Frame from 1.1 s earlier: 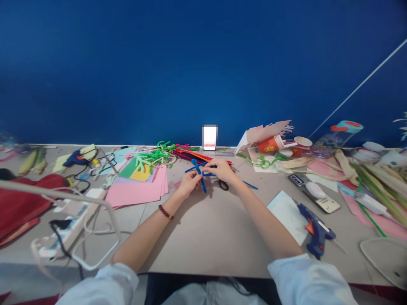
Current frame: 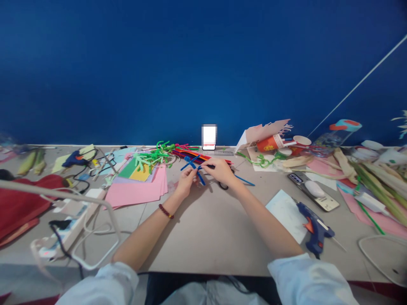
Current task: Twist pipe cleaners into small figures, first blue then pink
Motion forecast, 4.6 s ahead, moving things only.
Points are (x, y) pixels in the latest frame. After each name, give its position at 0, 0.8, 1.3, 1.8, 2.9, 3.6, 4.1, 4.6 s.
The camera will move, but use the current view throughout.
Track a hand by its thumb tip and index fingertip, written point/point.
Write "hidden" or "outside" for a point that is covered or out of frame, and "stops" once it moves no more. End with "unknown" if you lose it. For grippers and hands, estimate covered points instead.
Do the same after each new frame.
blue pipe cleaner figure: (196, 169) (196, 168) (195, 167) (198, 169) (197, 167) (204, 175) (196, 170) (202, 174)
left hand: (199, 169)/(197, 173) (199, 168)/(199, 172) (196, 167)/(198, 170) (201, 170)/(199, 171) (196, 167)/(194, 169) (208, 177)/(206, 179) (200, 170)/(196, 172) (204, 175)/(202, 176)
right hand: (203, 166)/(199, 167) (202, 166)/(198, 167) (202, 166)/(199, 167) (203, 165)/(201, 166) (203, 169)/(201, 169) (208, 168)/(208, 170) (204, 172)/(203, 175) (210, 171)/(208, 173)

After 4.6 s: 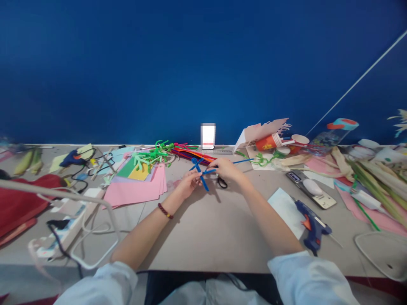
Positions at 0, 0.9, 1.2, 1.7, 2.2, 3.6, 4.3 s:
left hand: (203, 174)/(201, 175) (197, 169)/(194, 170) (206, 177)/(204, 178) (202, 171)/(200, 174) (205, 175)/(203, 176) (202, 170)/(198, 172) (200, 168)/(198, 168)
right hand: (209, 170)/(207, 172) (209, 173)/(207, 176) (212, 171)/(211, 173) (209, 172)/(209, 173) (214, 171)/(213, 174) (211, 177)/(207, 176) (201, 165)/(203, 168)

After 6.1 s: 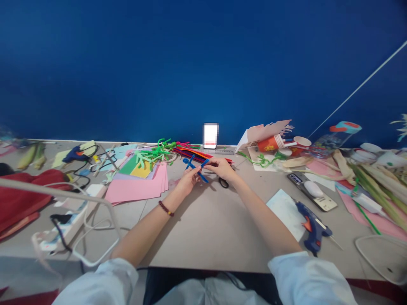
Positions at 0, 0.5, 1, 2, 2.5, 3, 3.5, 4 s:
left hand: (202, 167)/(199, 170) (208, 175)/(205, 177) (202, 170)/(200, 171) (207, 176)/(205, 178) (201, 170)/(199, 172) (204, 172)/(201, 177) (208, 176)/(206, 181) (201, 168)/(199, 174)
right hand: (204, 167)/(204, 168) (210, 170)/(211, 172) (208, 171)/(207, 172) (209, 171)/(213, 173) (206, 173)/(208, 177) (210, 172)/(212, 175) (211, 170)/(211, 172) (209, 172)/(209, 175)

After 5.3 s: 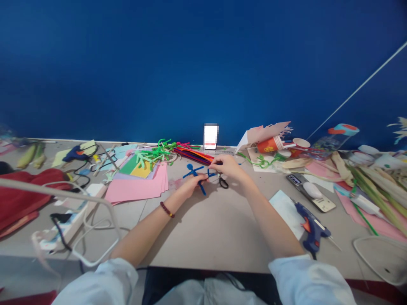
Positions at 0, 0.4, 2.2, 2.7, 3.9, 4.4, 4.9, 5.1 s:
right hand: (209, 166)/(211, 169) (209, 175)/(213, 177) (211, 171)/(211, 174) (210, 173)/(211, 176) (211, 173)/(210, 175) (211, 174)/(209, 177) (211, 169)/(210, 171) (210, 168)/(210, 171)

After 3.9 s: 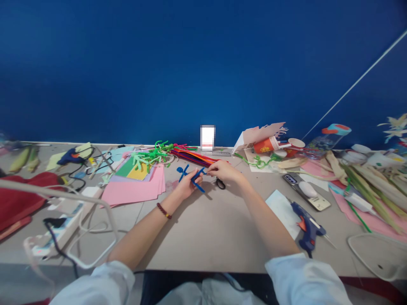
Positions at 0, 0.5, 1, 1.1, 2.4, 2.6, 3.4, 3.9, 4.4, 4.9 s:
blue pipe cleaner figure: (192, 178) (190, 178) (193, 181) (191, 179) (194, 174) (192, 172) (192, 172) (189, 173) (189, 174) (187, 171)
left hand: (199, 168)/(202, 176) (199, 169)/(202, 176) (207, 178)/(204, 185) (204, 174)/(202, 181) (204, 173)/(203, 171) (200, 170)/(198, 169) (200, 170)/(199, 172) (199, 167)/(198, 170) (198, 168)/(196, 171) (199, 171)/(197, 169)
right hand: (208, 174)/(207, 177) (208, 176)/(206, 178) (208, 170)/(207, 173) (207, 169)/(206, 172) (205, 169)/(202, 168) (205, 168)/(201, 164) (201, 169)/(203, 169) (201, 171)/(201, 165) (201, 173)/(202, 173) (203, 171)/(205, 173)

